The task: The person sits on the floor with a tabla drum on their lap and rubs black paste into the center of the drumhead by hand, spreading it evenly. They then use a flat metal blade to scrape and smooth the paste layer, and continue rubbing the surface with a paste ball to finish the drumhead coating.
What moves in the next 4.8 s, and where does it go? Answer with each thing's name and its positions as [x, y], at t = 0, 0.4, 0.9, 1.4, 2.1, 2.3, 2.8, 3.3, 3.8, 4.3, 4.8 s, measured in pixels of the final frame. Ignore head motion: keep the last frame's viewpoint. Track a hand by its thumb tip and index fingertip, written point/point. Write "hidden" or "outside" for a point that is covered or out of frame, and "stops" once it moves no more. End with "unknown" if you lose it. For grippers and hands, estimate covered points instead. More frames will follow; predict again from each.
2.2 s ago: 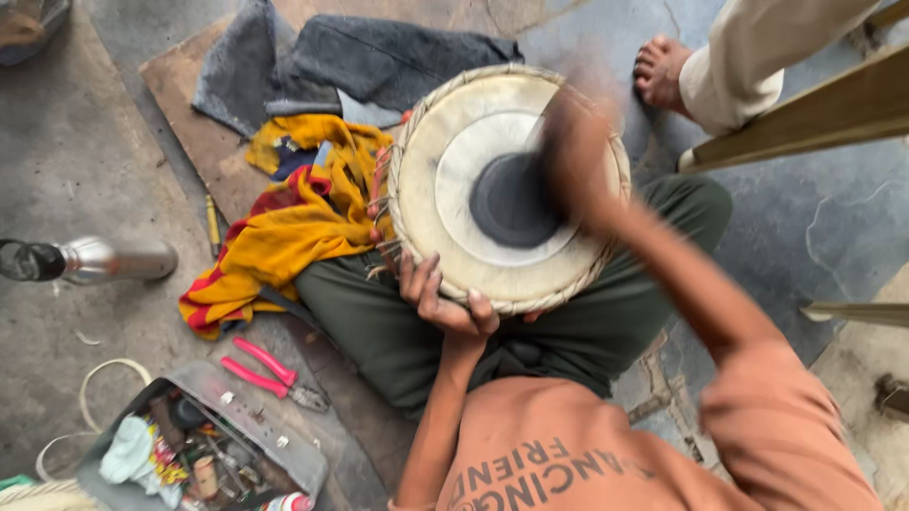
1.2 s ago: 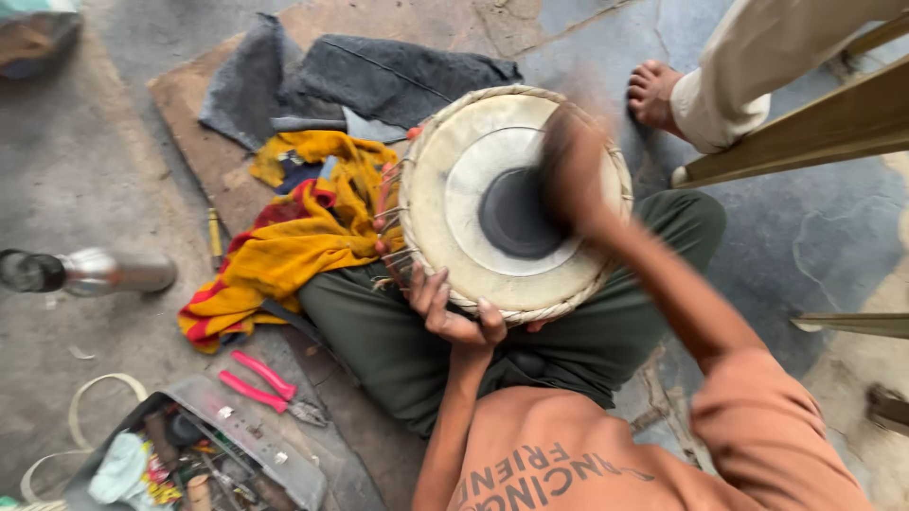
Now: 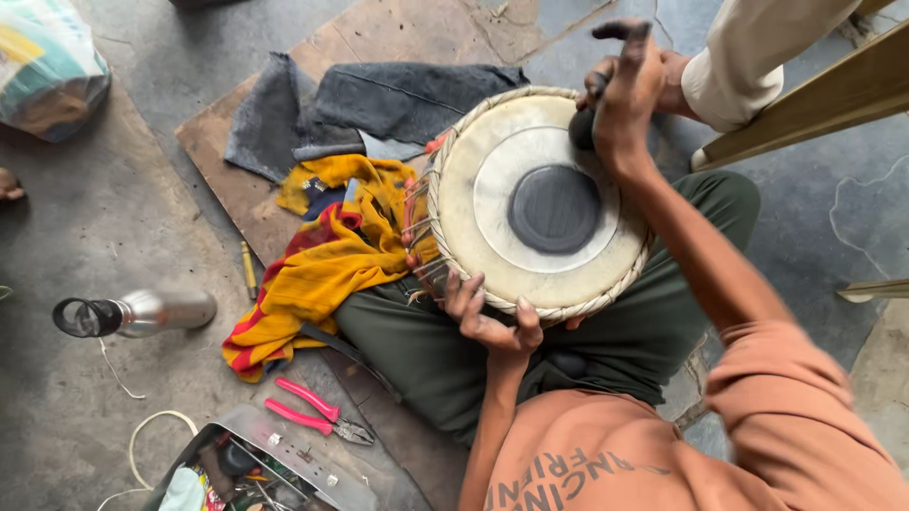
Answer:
tabla drum: [540, 204] [542, 211] [536, 205] [537, 200] [511, 172] [520, 179] [540, 176] [551, 162] [562, 178] [562, 175] [552, 197]
smooth black rubbing stone: [584, 129] [527, 221] [593, 149] [662, 73] [676, 329] [643, 324] [662, 331] [648, 329] [670, 287] [695, 239] [723, 184]
left hand: [523, 298]/[485, 293] [523, 301]/[490, 298] [521, 297]/[482, 292] [518, 294]/[479, 283] [549, 207]/[492, 148] [584, 175]/[544, 109] [685, 293]/[686, 216] [625, 267]/[637, 246] [587, 174]/[557, 106] [686, 309]/[689, 287] [542, 301]/[481, 283]
right hand: [576, 114]/[560, 99] [546, 153]/[530, 136] [553, 67]/[538, 42] [703, 12]/[685, 9] [662, 305]/[648, 302] [628, 315]/[623, 305] [631, 317]/[657, 295] [631, 330]/[629, 302] [643, 284]/[642, 263] [662, 228]/[674, 209] [755, 150]/[788, 125]

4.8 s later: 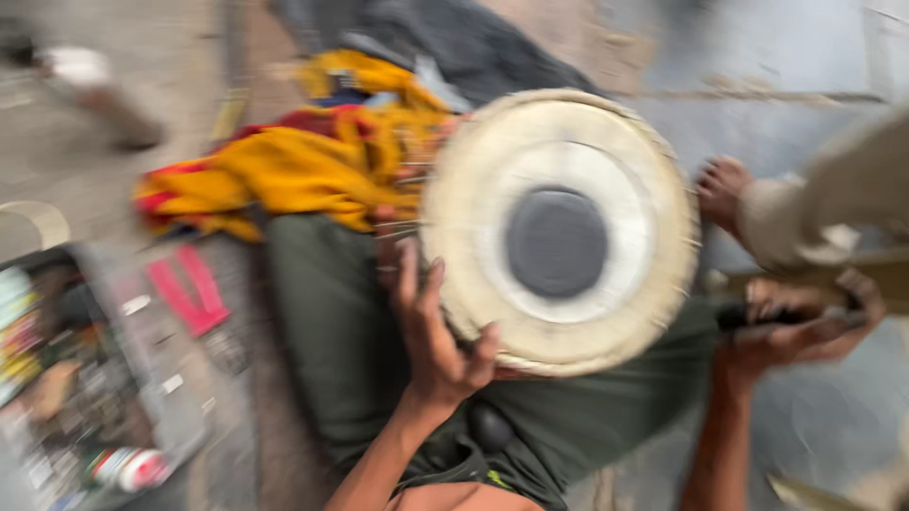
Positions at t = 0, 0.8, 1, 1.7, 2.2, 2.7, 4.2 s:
tabla drum: [558, 234] [529, 243] [531, 243] [529, 244] [536, 243] [528, 241] [540, 243]
smooth black rubbing stone: [733, 315] hidden hidden [638, 167] [498, 305] [624, 165] hidden
left hand: [492, 320]/[439, 261] [463, 336]/[454, 280] [469, 334]/[461, 278] [476, 326]/[467, 275] [482, 330]/[466, 277] [485, 324]/[471, 271] [496, 338]/[427, 282]
right hand: [784, 298]/[831, 292] [595, 169]/[636, 144] [574, 183]/[606, 155] [645, 114]/[681, 94] [504, 257]/[517, 232] [628, 111]/[654, 94] [589, 64]/[600, 51]

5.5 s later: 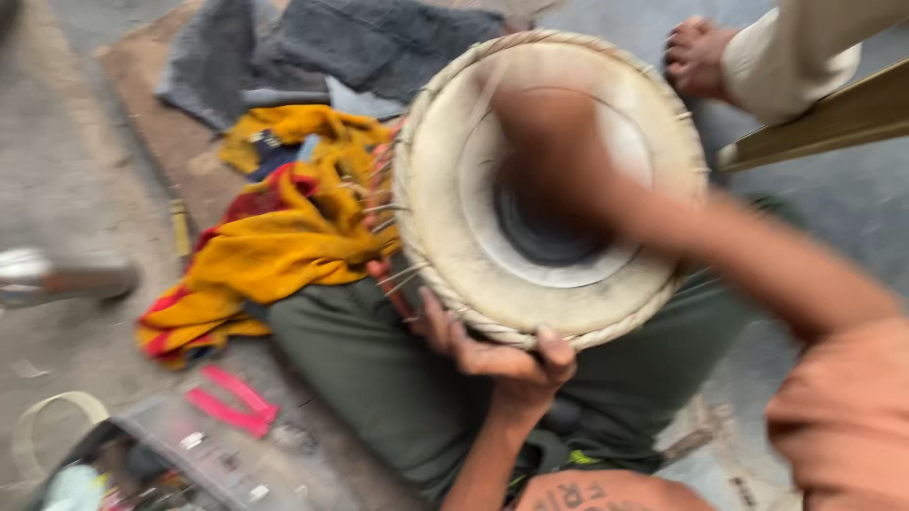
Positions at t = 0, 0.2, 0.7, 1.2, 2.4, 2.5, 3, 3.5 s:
tabla drum: [550, 192] [545, 203] [541, 218] [546, 212] stops
smooth black rubbing stone: hidden hidden [575, 136] [498, 306] [545, 187] [550, 183] [500, 188] hidden
left hand: [544, 324]/[456, 311] [542, 339]/[448, 324] [522, 355]/[463, 322] [515, 275]/[507, 256] [576, 156]/[547, 166] [577, 149]/[551, 146] [567, 190]/[545, 184] [520, 57]/[499, 41]
right hand: [500, 108]/[494, 92] [503, 123]/[496, 109] [589, 97]/[555, 87] [595, 107]/[587, 56] [614, 82]/[600, 40] [615, 82]/[601, 39] [614, 88]/[607, 41] [601, 98]/[602, 44]

